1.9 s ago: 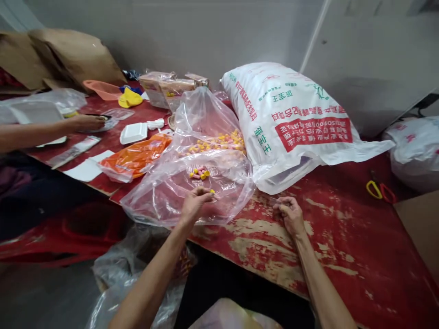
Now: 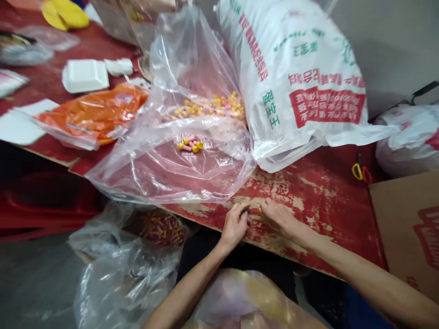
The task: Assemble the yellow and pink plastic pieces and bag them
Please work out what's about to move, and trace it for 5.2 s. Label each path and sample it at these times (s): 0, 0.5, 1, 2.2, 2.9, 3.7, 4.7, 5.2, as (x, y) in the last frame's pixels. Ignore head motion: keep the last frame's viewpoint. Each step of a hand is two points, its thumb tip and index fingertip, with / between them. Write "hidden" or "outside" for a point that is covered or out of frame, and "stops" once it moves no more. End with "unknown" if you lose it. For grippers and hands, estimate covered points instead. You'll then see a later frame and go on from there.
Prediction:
yellow and pink plastic piece: (242, 222) (211, 228) hidden hidden hidden hidden hidden hidden
clear plastic tube: (238, 221) (223, 222) hidden hidden hidden hidden hidden hidden
yellow and pink plastic piece: hidden hidden hidden (243, 214) (265, 215) (163, 254) hidden hidden
clear plastic tube: hidden hidden hidden (254, 215) (215, 228) (173, 242) hidden hidden
yellow and pink plastic piece: hidden hidden hidden hidden hidden hidden (201, 179) (242, 212)
clear plastic tube: hidden hidden hidden hidden hidden hidden (258, 190) (257, 213)
left hand: (246, 213)/(252, 206) (213, 235)/(212, 225) (153, 212)/(158, 206) (239, 226)/(248, 209) (241, 221)/(244, 206) (171, 250)/(173, 245) (204, 181)/(205, 178) (239, 214)/(247, 213)
right hand: (265, 213)/(262, 214) (271, 182)/(264, 179) (276, 157)/(280, 154) (253, 218)/(249, 214) (265, 217)/(267, 219) (283, 159)/(283, 158) (263, 192)/(264, 184) (258, 217)/(256, 212)

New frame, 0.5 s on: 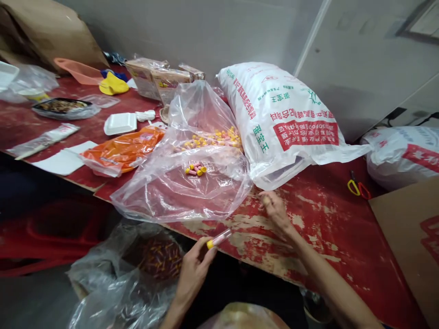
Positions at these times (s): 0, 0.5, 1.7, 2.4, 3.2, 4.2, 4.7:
yellow and pink plastic piece: hidden hidden (242, 229) (265, 232) (167, 272) hidden hidden
clear plastic tube: hidden hidden (252, 229) (216, 243) (176, 260) hidden hidden
yellow and pink plastic piece: hidden hidden hidden hidden hidden (204, 197) (240, 225)
clear plastic tube: hidden hidden hidden hidden hidden (255, 205) (254, 225)
left hand: (214, 248)/(213, 241) (162, 226)/(167, 221) (239, 241)/(246, 223) (241, 237)/(244, 222) (174, 267)/(176, 264) (207, 198)/(208, 195) (237, 227)/(244, 226)
right hand: (265, 197)/(260, 195) (270, 175)/(275, 173) (251, 232)/(248, 228) (265, 233)/(267, 236) (277, 177)/(277, 176) (258, 206)/(260, 199) (255, 229)/(253, 225)

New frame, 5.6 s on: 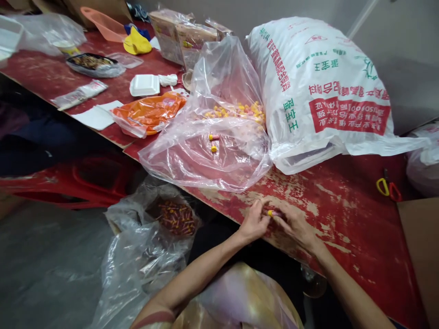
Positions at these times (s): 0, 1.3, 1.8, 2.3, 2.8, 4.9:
yellow and pink plastic piece: (270, 213) (173, 224) hidden hidden hidden hidden
clear plastic tube: (276, 215) (180, 221) hidden hidden hidden hidden
yellow and pink plastic piece: (214, 147) (214, 147) (224, 159) (237, 174) (272, 204) hidden
clear plastic tube: hidden hidden hidden (303, 167) (283, 208) hidden
left hand: (266, 216)/(272, 201) (180, 221)/(181, 218) (214, 142)/(212, 142) (245, 174)/(242, 173) (272, 207)/(269, 197) (211, 138)/(213, 138)
right hand: (274, 215)/(268, 209) (293, 154)/(293, 149) (285, 157)/(284, 154) (296, 168)/(303, 160) (279, 210)/(278, 206) unknown

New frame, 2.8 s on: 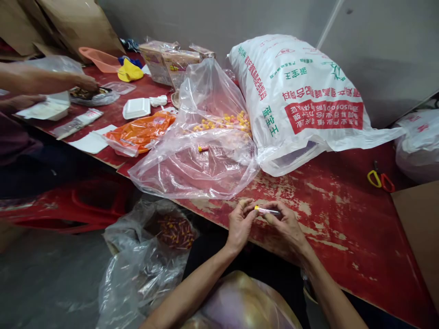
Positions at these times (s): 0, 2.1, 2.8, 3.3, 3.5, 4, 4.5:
yellow and pink plastic piece: (202, 149) (201, 150) (248, 200) (260, 218) (264, 222) (263, 219) (188, 231)
clear plastic tube: hidden hidden (263, 197) (266, 219) (255, 219) (226, 222) (197, 224)
left hand: (259, 212)/(256, 202) (200, 151)/(202, 150) (248, 203)/(251, 197) (255, 231)/(262, 210) (255, 230)/(263, 217) (248, 224)/(255, 206) (191, 230)/(194, 228)

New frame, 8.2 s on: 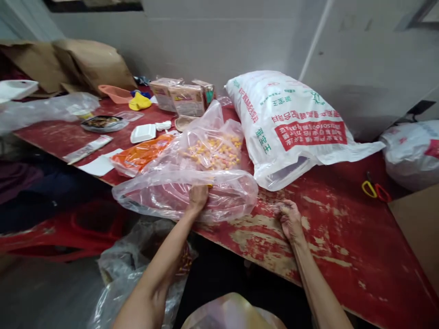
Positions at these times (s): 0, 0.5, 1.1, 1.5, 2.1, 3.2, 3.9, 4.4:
yellow and pink plastic piece: hidden (241, 225) (256, 236) (242, 239) (219, 244) hidden hidden hidden
clear plastic tube: (281, 209) (254, 224) (261, 237) (248, 240) (228, 244) hidden hidden hidden
yellow and pink plastic piece: hidden (210, 187) (210, 187) (210, 187) (210, 187) (215, 210) (270, 240) (268, 235)
clear plastic tube: hidden hidden hidden hidden hidden (254, 220) (277, 243) (275, 237)
left hand: (207, 185)/(208, 189) (240, 227)/(240, 223) (255, 239)/(262, 232) (251, 233)/(256, 227) (220, 246)/(221, 242) (216, 209)/(218, 207) (262, 243)/(269, 236) (258, 234)/(265, 231)
right hand: (282, 207)/(285, 203) (257, 228)/(255, 221) (260, 238)/(256, 236) (277, 240)/(275, 241) (259, 222)/(254, 216) (252, 226)/(250, 221) (273, 240)/(272, 240) (270, 237)/(271, 241)

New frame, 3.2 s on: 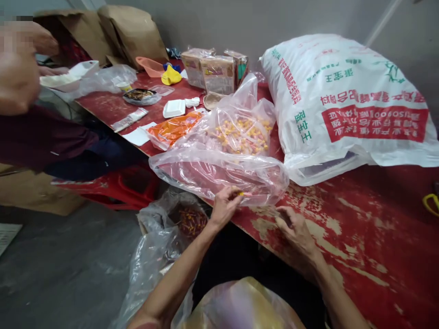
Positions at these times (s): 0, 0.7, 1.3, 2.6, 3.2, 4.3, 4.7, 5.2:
yellow and pink plastic piece: (241, 195) (296, 237) (294, 231) hidden hidden hidden hidden hidden
clear plastic tube: (281, 213) (303, 242) (301, 235) hidden hidden hidden hidden hidden
yellow and pink plastic piece: hidden hidden hidden hidden (268, 217) (270, 228) (249, 224) (246, 226)
clear plastic tube: hidden hidden hidden (294, 209) (275, 221) (281, 232) (247, 214) (246, 216)
left hand: (243, 194)/(244, 192) (287, 238)/(296, 233) (284, 228)/(291, 226) (232, 165)/(232, 167) (268, 218)/(275, 215) (264, 234)/(270, 231) (249, 236)/(245, 222) (249, 230)/(247, 224)
right hand: (278, 219)/(276, 213) (299, 237)/(297, 236) (295, 234)/(296, 237) (293, 210)/(298, 207) (273, 225)/(271, 217) (284, 232)/(278, 227) (257, 225)/(254, 211) (255, 234)/(249, 222)

